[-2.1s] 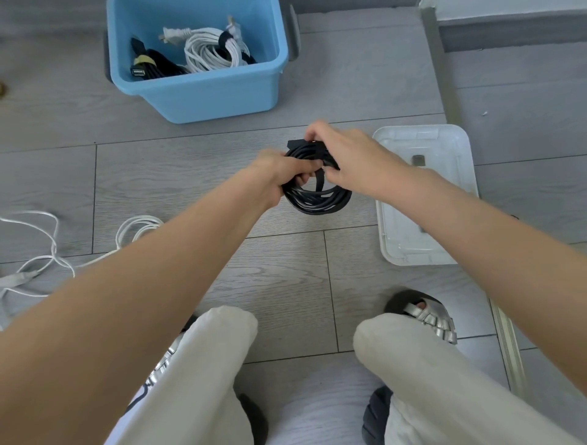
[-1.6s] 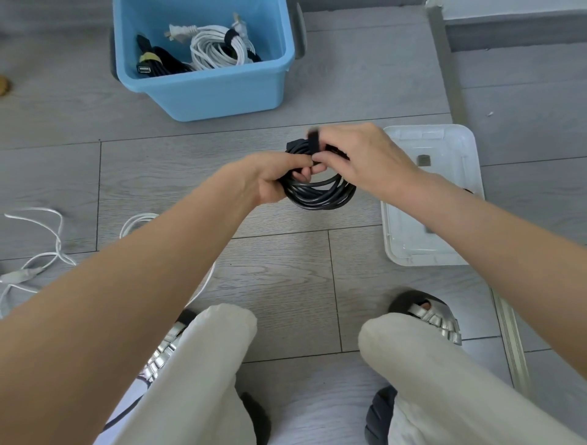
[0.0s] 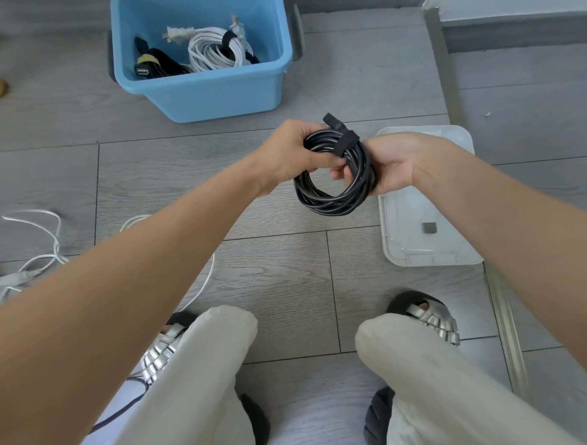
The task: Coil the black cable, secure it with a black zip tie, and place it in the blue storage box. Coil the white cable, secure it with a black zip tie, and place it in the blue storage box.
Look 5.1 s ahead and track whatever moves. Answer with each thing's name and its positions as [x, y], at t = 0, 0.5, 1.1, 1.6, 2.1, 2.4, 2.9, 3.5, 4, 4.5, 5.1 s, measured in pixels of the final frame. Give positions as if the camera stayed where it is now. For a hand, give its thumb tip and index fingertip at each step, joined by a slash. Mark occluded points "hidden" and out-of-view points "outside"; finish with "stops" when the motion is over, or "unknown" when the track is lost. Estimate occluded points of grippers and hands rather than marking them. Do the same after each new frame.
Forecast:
coiled black cable: [334, 172] [325, 171] [312, 180] [313, 177] [310, 182] [307, 186] [310, 197] [311, 182] [270, 113] [234, 45] [242, 46]
white power cable: [57, 250] [57, 250] [57, 250] [57, 250] [57, 250] [57, 250] [57, 250] [57, 250] [57, 250] [57, 250] [109, 252]
black cable tie strap: [346, 143] [337, 147] [318, 154] [316, 162] [313, 159] [312, 160] [319, 172] [311, 156] [263, 75] hidden hidden
left hand: [340, 166]/[344, 154] [332, 165]/[335, 154] [316, 173]/[312, 166] [319, 169]/[313, 163] [314, 167]/[316, 165] [300, 129]/[310, 161] [312, 160]/[319, 178] [309, 153]/[318, 171] [231, 67]/[247, 88] [162, 91]/[171, 89] [152, 246]/[136, 218]
right hand: [332, 163]/[332, 162] [341, 120]/[341, 127] [321, 152]/[313, 137] [313, 148]/[310, 134] [312, 164]/[310, 139] [302, 154]/[303, 146] [311, 163]/[318, 159] [294, 136]/[303, 144] [266, 85]/[280, 93] [248, 20]/[260, 13] [177, 206]/[168, 203]

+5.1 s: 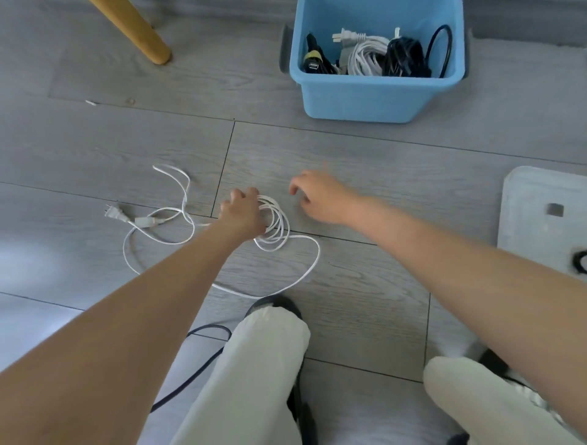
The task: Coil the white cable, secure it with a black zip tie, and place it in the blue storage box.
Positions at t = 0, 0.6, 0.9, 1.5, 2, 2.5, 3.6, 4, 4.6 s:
white power cable: [269, 223] [349, 145] [400, 167] [385, 160] [386, 160] [390, 158] [350, 166] [374, 172] [450, 190]
left hand: [263, 225]/[252, 195] [346, 117]/[354, 117] [302, 173]/[301, 166] [318, 191]/[321, 194] [317, 219]/[333, 221] [318, 175]/[323, 171] [319, 127]/[331, 137] [251, 152]/[254, 149] [370, 83]/[377, 93]
right hand: [304, 195]/[292, 189] [332, 175]/[331, 169] [420, 165]/[420, 168] [313, 248]/[318, 223] [327, 177]/[323, 183] [353, 179]/[346, 172] [351, 130]/[337, 133] [385, 162]/[368, 168] [392, 116]/[362, 66]

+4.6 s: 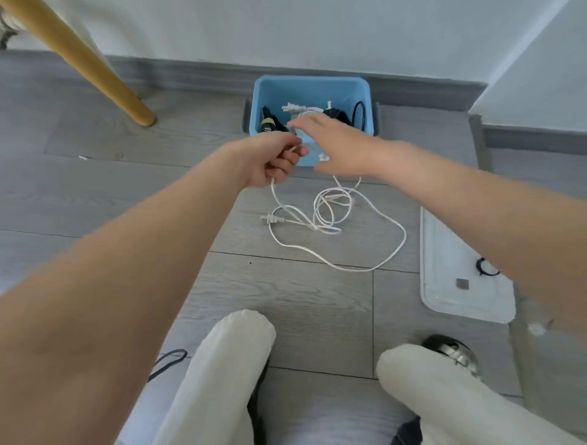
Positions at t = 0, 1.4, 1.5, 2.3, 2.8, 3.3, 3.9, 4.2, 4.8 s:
white power cable: [328, 209] outside outside outside [544, 430] hidden [513, 305] [404, 301] hidden
right hand: [316, 165]/[294, 134] [259, 335]/[419, 390] [359, 258]/[505, 272] unknown

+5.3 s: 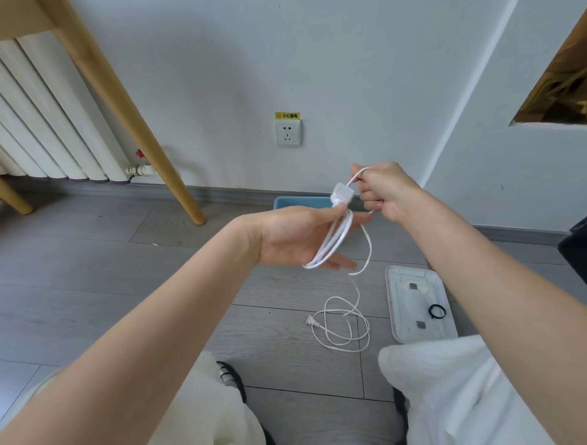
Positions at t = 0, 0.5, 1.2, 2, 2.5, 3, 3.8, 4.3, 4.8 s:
white power cable: [332, 239] [280, 205] [298, 253] [323, 247] [272, 201] [321, 226] [290, 193] [292, 243] [277, 176]
left hand: [347, 207]/[373, 221] [297, 188]/[291, 197] [319, 226]/[333, 248] [350, 215]/[370, 253] [265, 182]/[278, 187] [334, 188]/[371, 210] [277, 163]/[304, 173] [323, 209]/[336, 239] [261, 146]/[285, 140]
right hand: [353, 174]/[355, 179] [290, 197]/[310, 213] [350, 200]/[386, 202] [327, 237]/[332, 244] [307, 220]/[278, 229] [346, 215]/[365, 228] [298, 228]/[310, 241] [329, 222]/[366, 222] [300, 225]/[324, 251]

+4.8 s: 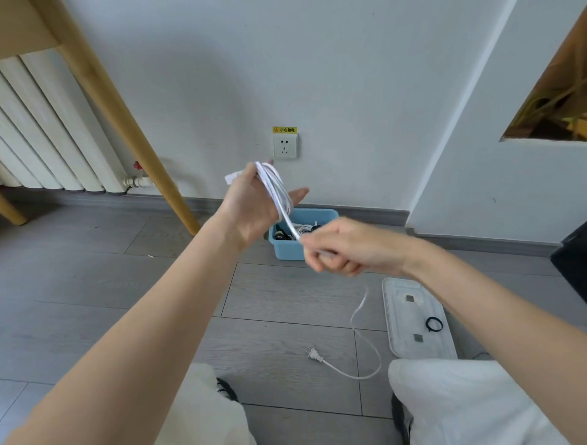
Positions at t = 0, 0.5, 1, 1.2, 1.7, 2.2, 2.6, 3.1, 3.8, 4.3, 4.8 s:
white power cable: [276, 193] [301, 267] [271, 208] [274, 199] [292, 252] [280, 204] [302, 264] [291, 220] [305, 215] [291, 209] [303, 232]
left hand: [260, 162]/[284, 157] [329, 236]/[334, 262] [260, 182]/[282, 189] [280, 171]/[308, 182] [308, 224]/[316, 246] [267, 153]/[293, 183] [329, 215]/[334, 270] [278, 174]/[302, 202] [317, 201]/[322, 204] [300, 198]/[313, 196] [306, 203]/[307, 224]
right hand: [299, 242]/[323, 268] [321, 234]/[360, 236] [302, 253]/[318, 277] [301, 256]/[340, 281] [324, 218]/[335, 237] [298, 271]/[319, 299] [326, 242]/[363, 244] [304, 251]/[297, 268] [322, 217]/[321, 213] [305, 188]/[286, 176] [311, 206]/[296, 200]

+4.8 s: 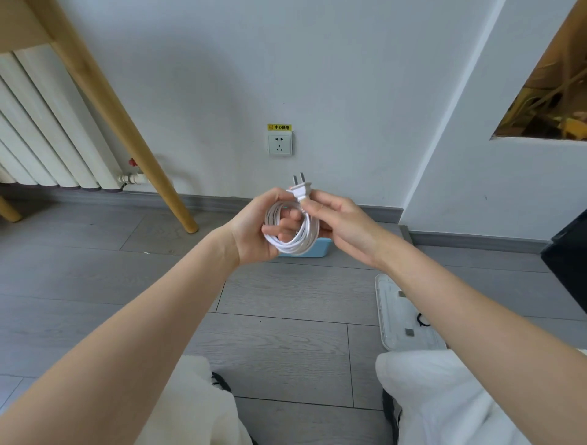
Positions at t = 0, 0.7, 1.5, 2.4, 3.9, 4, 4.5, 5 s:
white power cable: [292, 226] [294, 213] [347, 213] [363, 264] [370, 297] [364, 295] [354, 298] [342, 300]
black cable tie strap: [423, 320] [423, 320] [423, 320] [423, 320] [385, 287] [374, 289] [365, 296] [361, 293]
left hand: [295, 198]/[296, 218] [285, 188]/[288, 200] [352, 177]/[350, 205] [370, 246]/[365, 258] [371, 284]/[372, 290] [365, 281]/[368, 287] [353, 285]/[355, 289] [346, 289]/[345, 296]
right hand: [300, 200]/[285, 195] [304, 193]/[292, 185] [345, 186]/[337, 191] [361, 254]/[362, 258] [380, 277]/[381, 274] [370, 278]/[370, 276] [362, 285]/[357, 280] [352, 268]/[355, 289]

